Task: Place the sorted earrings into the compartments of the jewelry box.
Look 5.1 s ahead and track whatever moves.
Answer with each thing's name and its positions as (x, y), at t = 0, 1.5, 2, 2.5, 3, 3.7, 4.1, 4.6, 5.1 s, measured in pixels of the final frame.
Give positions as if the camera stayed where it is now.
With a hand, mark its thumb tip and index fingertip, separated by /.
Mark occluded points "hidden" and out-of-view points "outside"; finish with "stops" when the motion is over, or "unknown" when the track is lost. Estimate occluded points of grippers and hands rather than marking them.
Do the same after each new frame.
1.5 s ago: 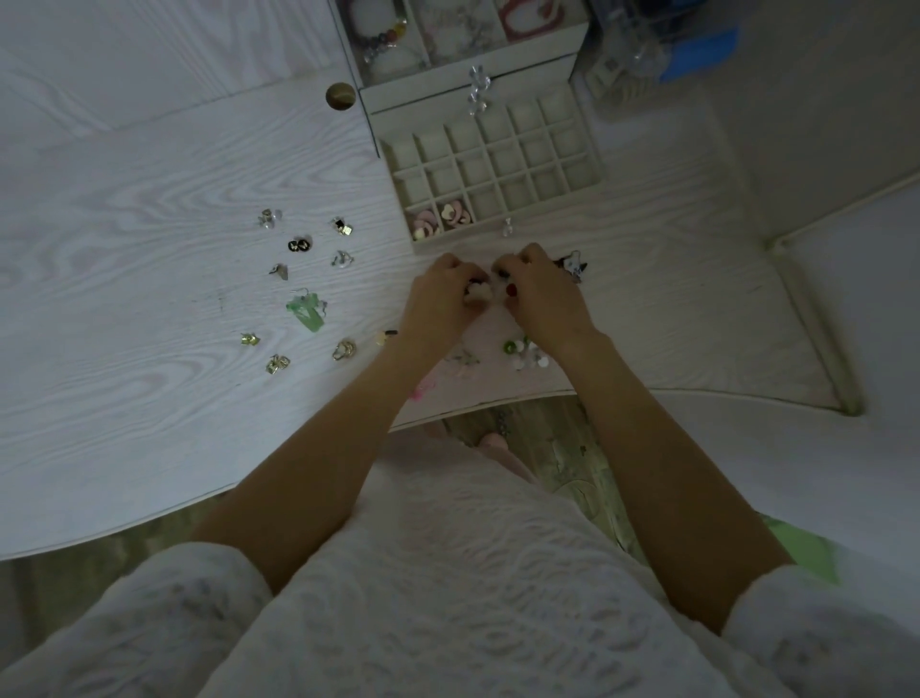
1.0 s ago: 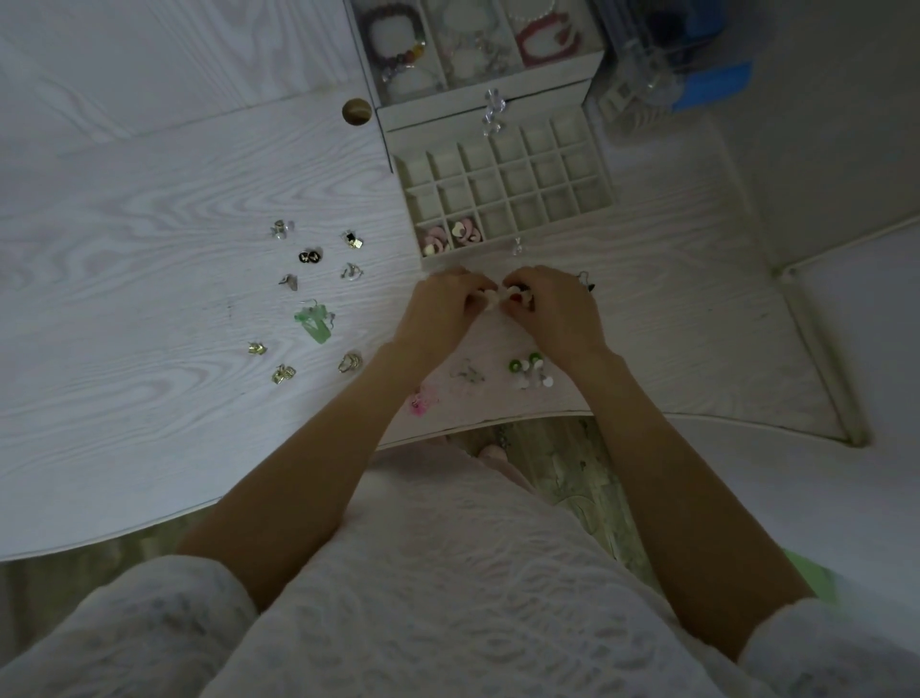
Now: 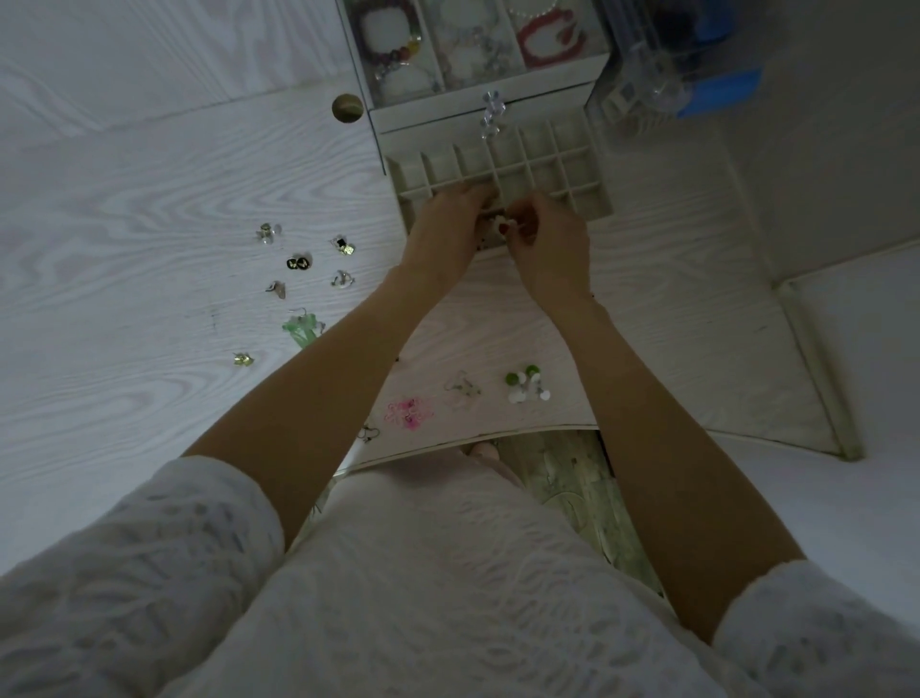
black and white ribbon earrings: (583, 307) (583, 307) (575, 311) (558, 305) (558, 203) (538, 219) (529, 227) (531, 222) (527, 205)
left hand: (479, 215)/(492, 186) (539, 311)/(546, 272) (550, 309)/(546, 290) (539, 307)/(540, 292) (538, 209)/(540, 191) (515, 226)/(527, 215) (513, 242)/(512, 222) (514, 238)/(517, 220) (507, 242)/(515, 223)
right hand: (509, 225)/(511, 220) (592, 316)/(615, 279) (563, 312)/(570, 293) (548, 308)/(558, 302) (547, 207)/(559, 197) (530, 225)/(531, 212) (535, 225)/(522, 217) (525, 252)/(547, 247) (545, 215)/(540, 211)

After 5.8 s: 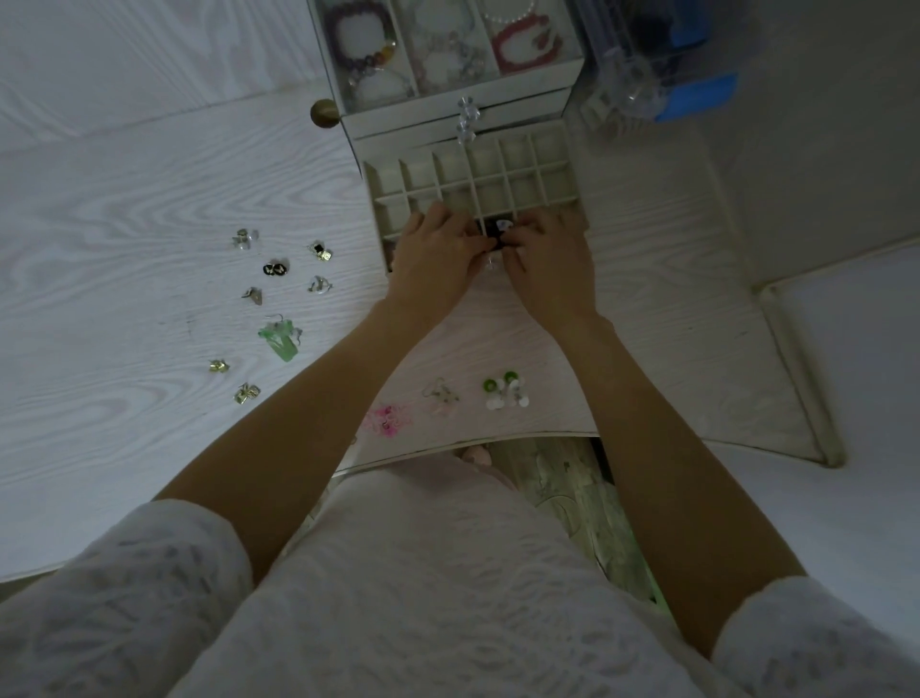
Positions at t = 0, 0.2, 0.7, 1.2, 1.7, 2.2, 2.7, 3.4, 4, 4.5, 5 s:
green and white drop earrings: (505, 390) (505, 390) (505, 390) (502, 379) (530, 278) (539, 206) (541, 220) (534, 211) stops
pale translucent earrings: (440, 396) (440, 396) (440, 396) (440, 396) (440, 396) (440, 396) (440, 396) (440, 396) (444, 377) (464, 344) (562, 214)
left hand: (486, 249)/(486, 247) (485, 247)/(486, 244) (483, 288)/(485, 270) (501, 388)/(492, 364) (523, 290)/(526, 272) (544, 212)/(530, 181) (536, 215)/(542, 205) (437, 411)/(432, 377) (435, 383)/(430, 371) (455, 352)/(453, 338) (554, 214)/(558, 203)
right hand: (513, 245)/(506, 239) (521, 255)/(502, 227) (523, 299)/(516, 277) (506, 386)/(505, 368) (531, 290)/(535, 273) (542, 212)/(545, 192) (556, 217)/(546, 209) (446, 405)/(450, 380) (463, 383)/(463, 374) (487, 373)/(485, 366) (568, 213)/(572, 208)

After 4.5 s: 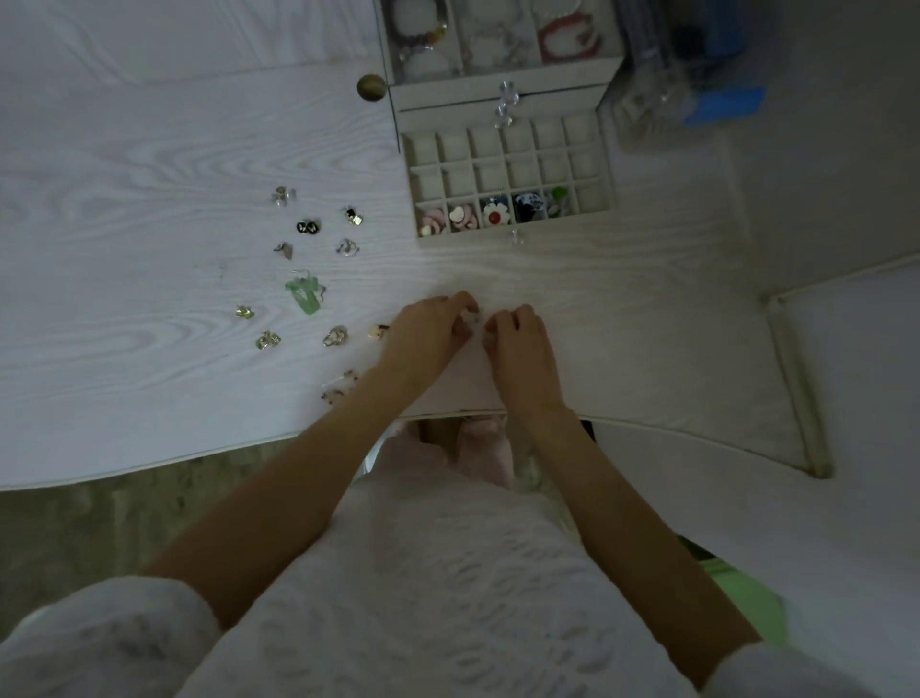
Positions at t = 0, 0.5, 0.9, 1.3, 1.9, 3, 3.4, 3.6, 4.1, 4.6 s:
pale translucent earrings: (477, 318) (586, 202) (594, 191) (593, 194) stops
bright pink earrings: (399, 381) (399, 381) (399, 381) (399, 381) (399, 381) (492, 290) (594, 158) (590, 153) (582, 163) (584, 166)
left hand: (468, 324)/(468, 311) (578, 201)/(583, 192) (575, 199)/(586, 173) (557, 190)/(555, 189) (360, 404)/(329, 372) (483, 295)/(476, 285) (576, 151)/(584, 136) (579, 145)/(580, 137) (575, 178)/(566, 161) (538, 196)/(536, 182)
right hand: (496, 349)/(495, 341) (591, 202)/(595, 197) (592, 205)/(599, 177) (570, 216)/(560, 213) (403, 401)/(379, 365) (487, 295)/(493, 262) (592, 157)/(602, 141) (594, 152)/(595, 139) (596, 143)/(591, 146) (581, 204)/(567, 199)

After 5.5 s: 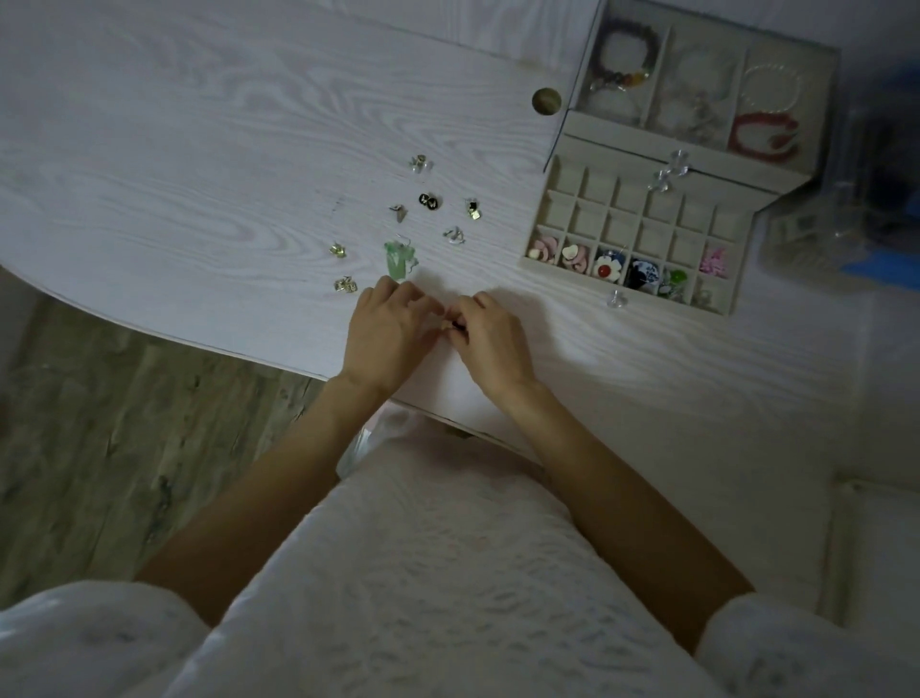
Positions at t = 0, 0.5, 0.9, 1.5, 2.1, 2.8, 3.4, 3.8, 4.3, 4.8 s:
gold earrings with black bars: (447, 324) (507, 295) (560, 205) (552, 211) stops
gold hoop earrings: (404, 309) (404, 309) (404, 309) (404, 309) (408, 304) (587, 214) (588, 212) (584, 223) stops
thin dangling earrings: (391, 358) (391, 358) (391, 358) (391, 358) (391, 358) (391, 358) (391, 358) (391, 358) (391, 358) (426, 333)
left hand: (435, 327)/(430, 319) (502, 297)/(504, 290) (558, 200)/(561, 200) (406, 219)/(416, 216) (406, 309)/(400, 302) (575, 211)/(569, 205) (585, 206)/(586, 211) (500, 205)/(508, 207) (379, 367)/(385, 334) (420, 340)/(419, 326)
right hand: (449, 325)/(452, 315) (509, 299)/(509, 292) (570, 214)/(567, 208) (512, 279)/(500, 274) (406, 312)/(414, 298) (593, 222)/(598, 203) (604, 217)/(591, 206) (562, 247)/(549, 238) (402, 373)/(395, 336) (442, 337)/(442, 324)

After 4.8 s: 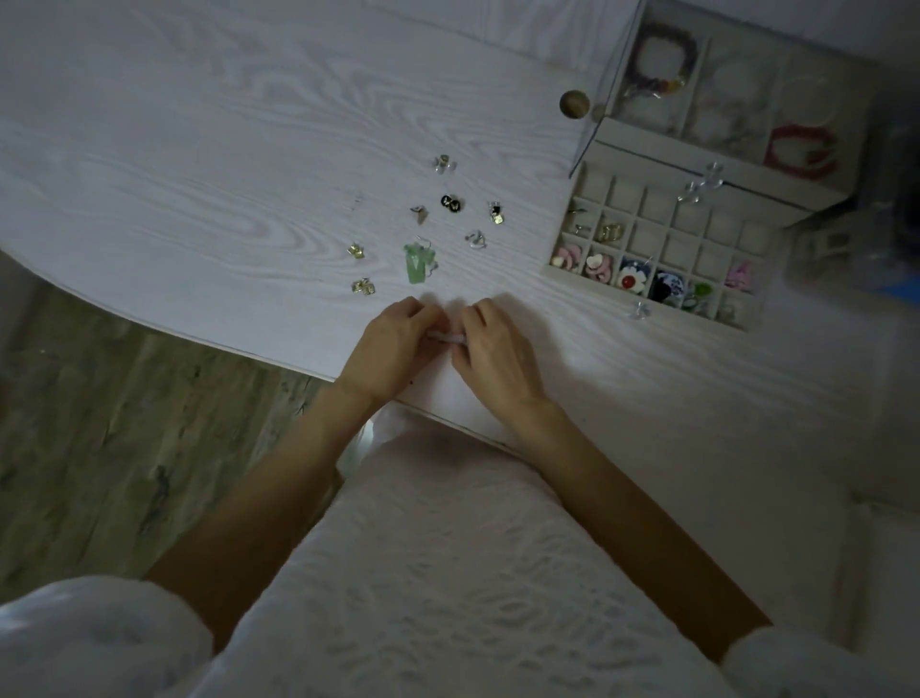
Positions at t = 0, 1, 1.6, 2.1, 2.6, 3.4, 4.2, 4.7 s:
thin dangling earrings: (446, 338) (659, 232) (649, 238) stops
silver heart earrings: (474, 239) (474, 239) (474, 239) (474, 239) (474, 239) hidden (491, 242) (696, 241)
left hand: (438, 345)/(437, 331) (659, 228)/(662, 218) (638, 238)/(640, 234) (640, 238)/(633, 250) (634, 235)/(628, 239) (476, 237)/(475, 234) (488, 247)/(486, 238) (689, 234)/(688, 230)
right hand: (461, 343)/(461, 330) (671, 235)/(668, 223) (665, 233)/(662, 217) (661, 238)/(652, 234) (679, 232)/(661, 226) (506, 208)/(487, 181) (501, 250)/(496, 248) (699, 249)/(697, 247)

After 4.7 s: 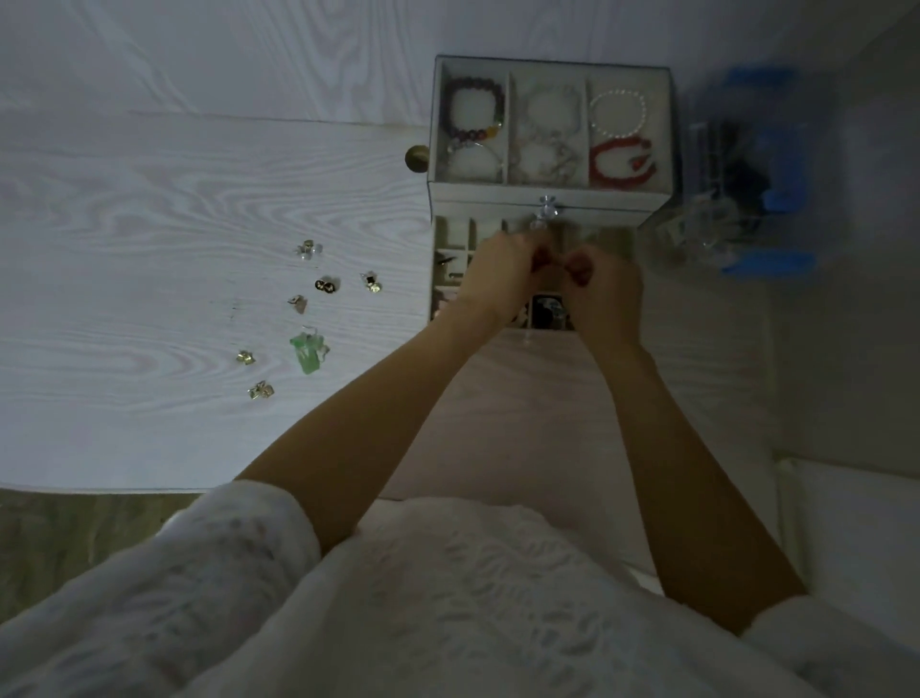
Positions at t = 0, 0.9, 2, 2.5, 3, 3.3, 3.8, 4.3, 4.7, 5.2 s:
black and gold square earrings: (372, 282) (371, 278) (540, 281) (590, 277) (582, 278) (576, 278) (576, 278) (576, 278) hidden hidden
round black earrings: (326, 285) (326, 285) (326, 285) (326, 285) (326, 285) (326, 285) (334, 295) (349, 298) (486, 246) (476, 228)
small triangular stud earrings: (298, 304) (298, 304) (298, 304) (298, 304) (298, 304) (298, 304) (298, 299) (299, 297) (329, 276) (441, 228)
left hand: (549, 261)/(549, 255) (356, 297)/(356, 290) (525, 286)/(530, 275) (572, 264)/(579, 253) (456, 292)/(463, 284) (300, 305)/(291, 280) (302, 300)/(302, 297) (297, 297)/(304, 296) (334, 278)/(335, 274) (443, 230)/(452, 224)
right hand: (562, 272)/(561, 270) (382, 276)/(375, 260) (545, 284)/(546, 281) (594, 285)/(596, 279) (512, 294)/(510, 295) (353, 298)/(346, 278) (342, 294)/(335, 296) (353, 305)/(349, 307) (478, 248)/(478, 246) (493, 248)/(487, 239)

